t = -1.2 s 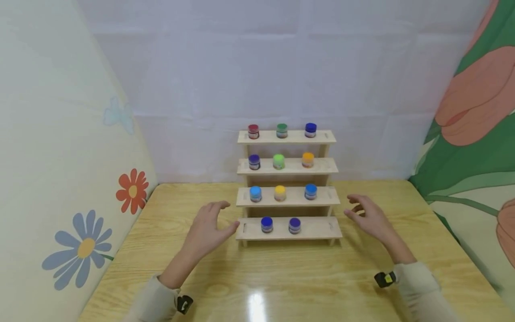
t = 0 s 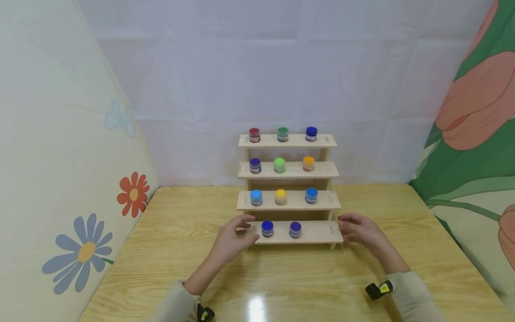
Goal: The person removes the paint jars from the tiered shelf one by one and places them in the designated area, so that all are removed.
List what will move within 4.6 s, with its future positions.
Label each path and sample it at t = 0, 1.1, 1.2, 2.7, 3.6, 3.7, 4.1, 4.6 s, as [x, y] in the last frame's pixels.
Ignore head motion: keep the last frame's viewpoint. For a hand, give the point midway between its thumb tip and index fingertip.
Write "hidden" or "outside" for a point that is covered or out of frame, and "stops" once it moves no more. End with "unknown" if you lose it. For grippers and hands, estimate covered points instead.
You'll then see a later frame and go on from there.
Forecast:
dark blue paint jar: [267, 229] [267, 229] [267, 229] [242, 228] [221, 217] [221, 215] [223, 212] [224, 211]
left hand: [240, 225] [251, 226] [251, 226] [229, 225] [207, 214] [208, 212] [210, 210] [210, 208]

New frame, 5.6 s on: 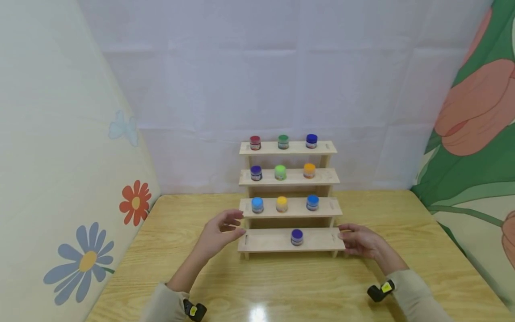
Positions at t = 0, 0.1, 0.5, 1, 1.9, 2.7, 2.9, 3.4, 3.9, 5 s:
purple paint jar: [297, 237] [297, 237] [297, 237] [297, 237] [297, 237] [292, 235] [286, 235] [265, 236] [235, 232] [211, 216]
left hand: [228, 220] [234, 222] [254, 231] [270, 232] [282, 233] [279, 234] [274, 234] [253, 234] [224, 229] [199, 213]

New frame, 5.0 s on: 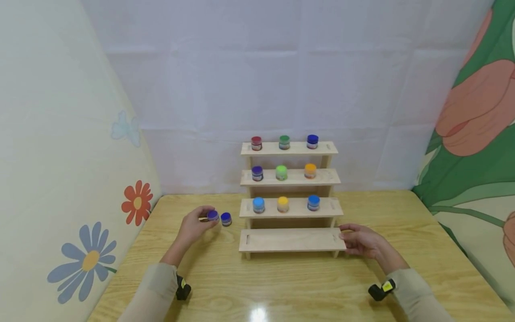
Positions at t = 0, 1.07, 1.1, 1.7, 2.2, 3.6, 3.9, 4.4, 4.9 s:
light blue paint jar: [258, 205] [258, 205] [258, 205] [258, 205] [258, 205] [258, 205] [253, 202] [235, 201] [219, 205]
left hand: [200, 213] [200, 216] [200, 216] [212, 201] [232, 199] [246, 202] [241, 200] [223, 198] [207, 202]

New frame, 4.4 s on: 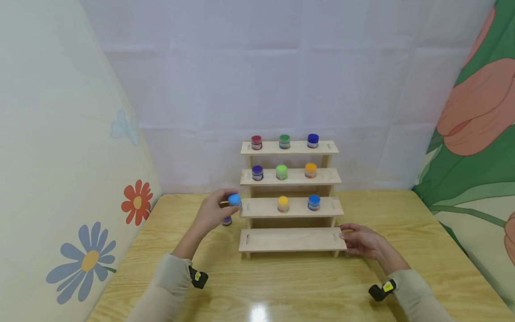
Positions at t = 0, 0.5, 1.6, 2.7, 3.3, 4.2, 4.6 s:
light blue paint jar: [235, 201] [219, 204] [196, 213] [198, 219] stops
left hand: [223, 198] [207, 201] [185, 210] [187, 217] [190, 202] [229, 197] [242, 197]

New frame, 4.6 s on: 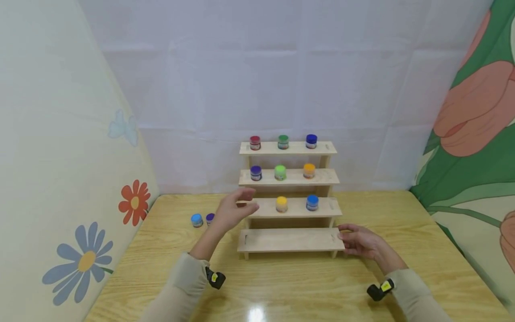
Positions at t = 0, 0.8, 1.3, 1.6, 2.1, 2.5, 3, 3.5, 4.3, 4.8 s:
yellow paint jar: [282, 204] [282, 204] [281, 205] [280, 205] [270, 202] [258, 202] [241, 203] [226, 206] [218, 216] [220, 224]
left hand: [241, 197] [263, 202] [267, 201] [266, 201] [257, 200] [245, 200] [228, 200] [215, 203] [206, 213] [207, 221]

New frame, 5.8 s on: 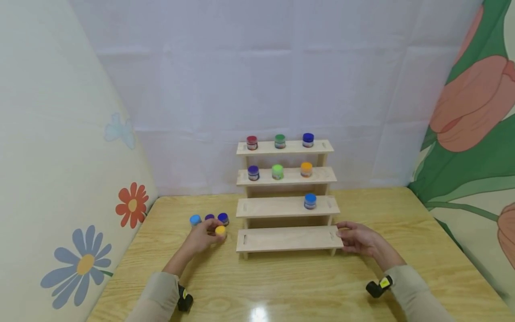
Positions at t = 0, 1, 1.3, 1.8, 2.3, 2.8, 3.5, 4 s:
left hand: [208, 231] [226, 207] [241, 203] [263, 196] [276, 194] [287, 196] [295, 197] [297, 199]

